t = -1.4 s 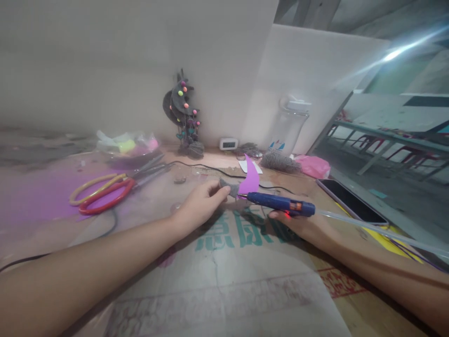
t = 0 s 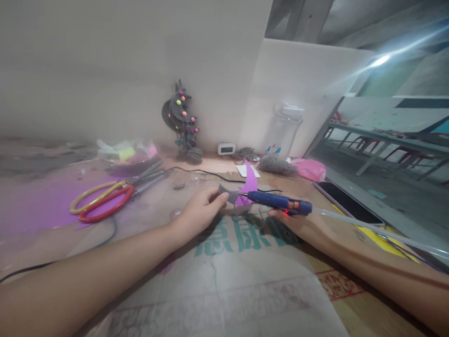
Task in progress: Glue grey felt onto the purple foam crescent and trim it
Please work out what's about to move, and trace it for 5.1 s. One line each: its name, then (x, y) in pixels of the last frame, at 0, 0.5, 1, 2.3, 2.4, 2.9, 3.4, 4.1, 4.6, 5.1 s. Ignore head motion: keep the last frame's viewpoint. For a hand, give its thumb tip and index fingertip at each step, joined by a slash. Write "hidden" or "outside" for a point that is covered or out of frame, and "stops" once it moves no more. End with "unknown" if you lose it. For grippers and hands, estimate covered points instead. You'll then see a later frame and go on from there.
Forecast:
purple foam crescent with grey felt: (248, 186) (248, 188) (247, 192) (250, 187) (249, 185) (248, 189) (251, 205) (255, 215) (259, 230) (260, 228)
blue hot glue gun: (281, 202) (281, 201) (284, 192) (264, 164) stops
left hand: (228, 194)/(223, 206) (228, 195)/(224, 207) (227, 193)/(222, 205) (229, 193)/(223, 207) (229, 192)/(223, 206) (230, 194)/(223, 208) (232, 199)/(231, 210) (233, 205)/(231, 215) (236, 213)/(239, 220) (232, 209)/(231, 218)
right hand: (267, 209)/(272, 210) (267, 208)/(270, 205) (275, 198)/(275, 202) (276, 182)/(276, 184) (272, 188)/(271, 196) (240, 232)/(238, 234) (246, 189)/(250, 193) (256, 193)/(257, 195) (255, 188)/(258, 190) (261, 186)/(254, 183)

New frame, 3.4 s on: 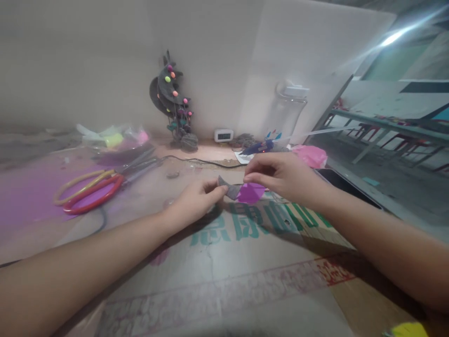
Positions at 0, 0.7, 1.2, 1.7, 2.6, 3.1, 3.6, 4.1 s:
purple foam crescent with grey felt: (250, 193) (253, 204) (258, 218) (259, 217) (261, 214) (263, 215) (255, 177) (256, 182)
left hand: (229, 187)/(229, 199) (231, 194)/(229, 203) (233, 202)/(237, 209) (229, 198)/(229, 206) (231, 197)/(232, 205) (234, 198)/(234, 206) (226, 182)/(222, 193) (240, 198)/(233, 198)
right hand: (244, 176)/(250, 181) (255, 180)/(256, 183) (254, 176)/(257, 178) (261, 173)/(253, 170) (247, 200)/(247, 203) (245, 196)/(247, 199) (253, 188)/(254, 197) (245, 194)/(255, 210)

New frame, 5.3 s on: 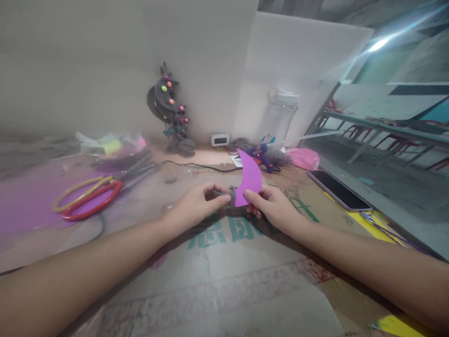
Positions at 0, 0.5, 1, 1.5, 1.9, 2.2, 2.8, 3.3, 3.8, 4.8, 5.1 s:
purple foam crescent with grey felt: (249, 182) (251, 183) (250, 184) (252, 184) (251, 183) (251, 184) (251, 185) (248, 183) (250, 181) (257, 200) (256, 203)
small metal thread snips: (241, 191) (241, 191) (241, 191) (241, 191) (241, 191) (241, 191) (241, 191) (241, 191) (241, 191) (241, 191) (251, 183)
left hand: (231, 196)/(228, 195) (231, 194)/(224, 210) (231, 197)/(224, 209) (227, 196)/(225, 207) (230, 196)/(226, 208) (229, 198)/(226, 208) (233, 199)/(227, 205) (231, 192)/(227, 204) (231, 196)/(225, 202) (232, 197)/(225, 205) (232, 201)/(229, 205)
right hand: (243, 191)/(248, 203) (243, 191)/(250, 203) (242, 192)/(249, 205) (244, 189)/(249, 204) (244, 189)/(251, 203) (243, 191)/(250, 207) (239, 197)/(249, 214) (241, 193)/(247, 202) (243, 191)/(249, 202) (251, 194)/(244, 191) (256, 182)/(253, 183)

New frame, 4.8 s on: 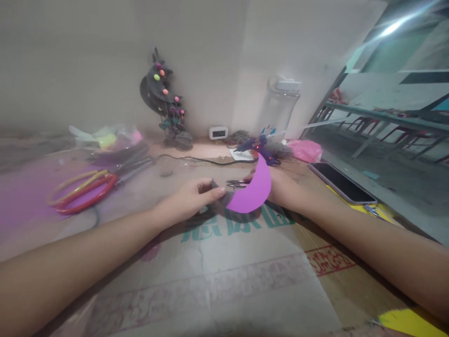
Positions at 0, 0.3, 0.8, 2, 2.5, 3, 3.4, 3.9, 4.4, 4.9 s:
purple foam crescent with grey felt: (254, 193) (253, 196) (250, 214) (242, 222) (242, 224) (243, 223) (242, 222) (241, 222) (243, 224) (242, 226)
small metal thread snips: (240, 183) (248, 176) (270, 153) (240, 203) (242, 204) (241, 205) (240, 204) (239, 204) (241, 200) (240, 205)
left hand: (227, 189)/(221, 199) (228, 194)/(225, 198) (229, 193)/(220, 208) stops
right hand: (249, 187)/(242, 184) (254, 175)/(251, 176) (275, 161)/(264, 149) (247, 205)/(237, 198) (249, 204)/(239, 198) (248, 206)/(238, 198) (248, 206)/(237, 198) (246, 205)/(236, 199) (250, 201)/(240, 196) (247, 206)/(237, 198)

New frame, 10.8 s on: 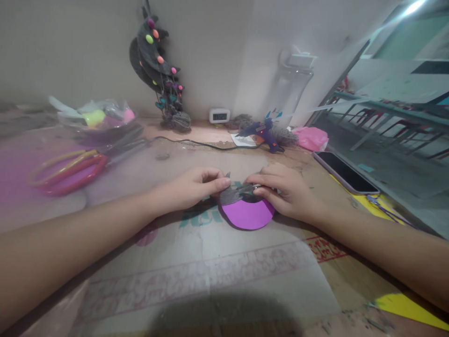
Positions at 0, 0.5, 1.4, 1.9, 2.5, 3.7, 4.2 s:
purple foam crescent with grey felt: (247, 214) (246, 215) (247, 211) (246, 213) (246, 213) (244, 190) (243, 201)
small metal thread snips: (247, 189) (244, 192) (246, 186) (243, 192) (245, 190) (255, 232) (245, 186)
left hand: (233, 181)/(219, 196) (233, 183)/(218, 197) (232, 180)/(220, 194) (233, 181)/(219, 195) (233, 181)/(219, 196) (225, 167)/(213, 184) (228, 173)/(217, 189)
right hand: (254, 191)/(244, 184) (250, 195)/(241, 186) (253, 188)/(243, 179) (249, 195)/(240, 185) (252, 190)/(243, 184) (262, 228)/(248, 214) (254, 188)/(244, 180)

